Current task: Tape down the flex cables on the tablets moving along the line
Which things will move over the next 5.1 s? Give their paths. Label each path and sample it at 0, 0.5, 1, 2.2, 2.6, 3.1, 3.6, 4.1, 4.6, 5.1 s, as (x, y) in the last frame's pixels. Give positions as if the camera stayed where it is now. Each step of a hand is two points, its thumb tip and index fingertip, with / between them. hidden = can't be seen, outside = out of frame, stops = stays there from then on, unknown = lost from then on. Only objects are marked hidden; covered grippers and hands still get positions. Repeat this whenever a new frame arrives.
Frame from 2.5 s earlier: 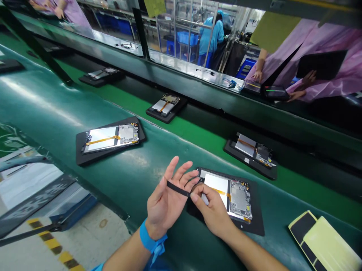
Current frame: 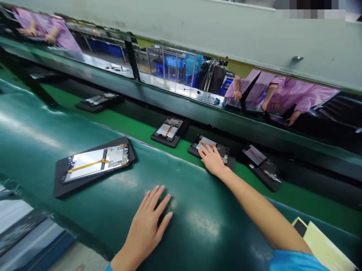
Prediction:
open tablet on black foam pad: (212, 152) (237, 163) stops
open tablet on black foam pad: (169, 130) (172, 132) (175, 134) (210, 210) (214, 212) stops
black tape strip: hidden hidden (129, 209) (156, 200) hidden hidden hidden hidden hidden hidden
left hand: (168, 213)/(172, 196) (152, 218)/(160, 201) (145, 194)/(149, 183) (171, 195)/(169, 194) (183, 203)/(183, 203) (185, 196)/(185, 200) (184, 212)/(191, 201) (184, 214)/(190, 203) stops

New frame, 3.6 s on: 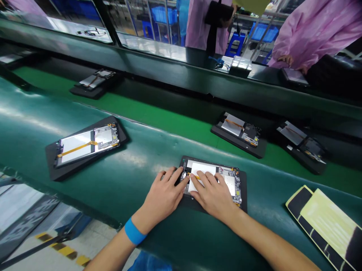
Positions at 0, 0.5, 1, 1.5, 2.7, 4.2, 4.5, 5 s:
black tape strip: hidden hidden hidden hidden hidden (141, 189) (161, 190) (169, 193)
left hand: (182, 187)/(189, 176) (182, 188)/(189, 178) (181, 189)/(188, 179) (181, 189)/(188, 179) (179, 189)/(189, 175) (157, 183)/(154, 161) (175, 189)/(185, 178) (183, 194)/(185, 203)
right hand: (190, 190)/(191, 175) (192, 192)/(190, 177) (197, 189)/(191, 177) (198, 187)/(191, 177) (197, 183)/(192, 175) (183, 191)/(185, 197) (189, 193)/(190, 195) (188, 184)/(193, 188)

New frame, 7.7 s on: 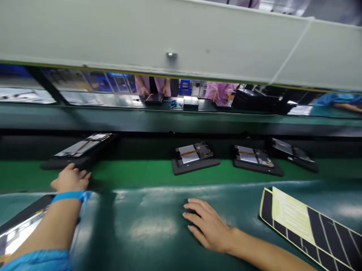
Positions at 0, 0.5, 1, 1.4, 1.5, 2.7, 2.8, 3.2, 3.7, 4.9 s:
open tablet on black foam pad: (82, 148) (100, 163) (122, 182) (197, 241) (199, 242) stops
right hand: (192, 229)/(183, 217) (197, 241)/(190, 231) (207, 251)/(195, 239) outside outside outside/(179, 246) outside/(178, 246) outside/(178, 248) outside/(177, 248) (188, 260)/(176, 248)

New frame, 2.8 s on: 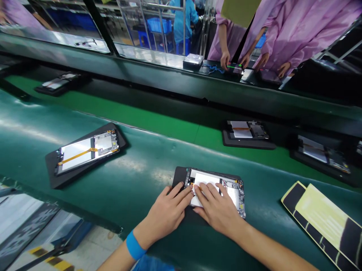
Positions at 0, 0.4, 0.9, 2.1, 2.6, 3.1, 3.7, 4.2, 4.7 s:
open tablet on black foam pad: (213, 194) (212, 194) (211, 193) (208, 190) (206, 193) (202, 195) (197, 194) stops
left hand: (184, 205)/(195, 194) (184, 206)/(195, 196) (182, 206)/(194, 197) (177, 206)/(192, 190) (179, 205)/(192, 189) (184, 212)/(190, 192) (176, 198)/(183, 185) (186, 204)/(193, 190) (190, 196)/(193, 182)
right hand: (192, 207)/(195, 188) (193, 209)/(194, 189) (198, 206)/(194, 189) (200, 199)/(193, 188) (202, 196)/(193, 187) (192, 194)/(191, 193) (200, 182)/(200, 185) (194, 184)/(194, 187) (203, 202)/(199, 187)

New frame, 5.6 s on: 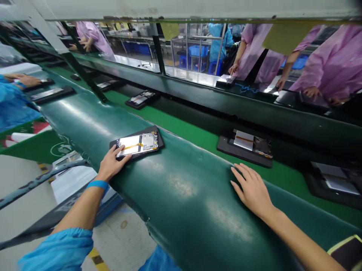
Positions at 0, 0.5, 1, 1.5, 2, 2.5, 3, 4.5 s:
open tablet on black foam pad: (137, 144) (198, 175) (239, 210) (240, 208) (239, 202) (238, 202) (234, 199) (229, 198)
left hand: (130, 153)/(124, 146) (183, 184)/(183, 169) (203, 201)/(207, 199) (215, 199)/(216, 201) (220, 202)/(219, 210) (214, 198)/(216, 203) (211, 197)/(214, 201) (211, 213)/(218, 204)
right hand: (234, 181)/(230, 168) (232, 196)/(226, 185) (222, 220)/(218, 208) (224, 220)/(222, 207) (228, 213)/(225, 206) (227, 213)/(221, 207) (229, 210)/(223, 206) (227, 208)/(221, 206)

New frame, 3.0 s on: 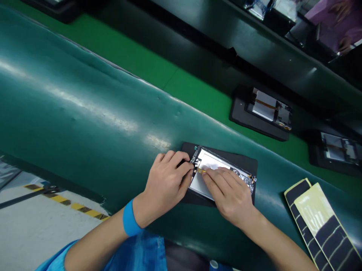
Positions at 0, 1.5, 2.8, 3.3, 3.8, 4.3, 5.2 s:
open tablet on black foam pad: (222, 176) (214, 172) (214, 171) (215, 170) (219, 168) stops
left hand: (190, 168)/(192, 170) (188, 183)/(197, 173) (188, 186)/(198, 172) (189, 164)/(192, 165) (191, 166)/(193, 165) (189, 171)/(195, 166) (191, 188)/(198, 173)
right hand: (211, 181)/(203, 175) (209, 181)/(201, 175) (209, 178)/(201, 174) (208, 178)/(201, 174) (208, 180)/(200, 174) (208, 181)/(198, 175) (201, 186)/(198, 172)

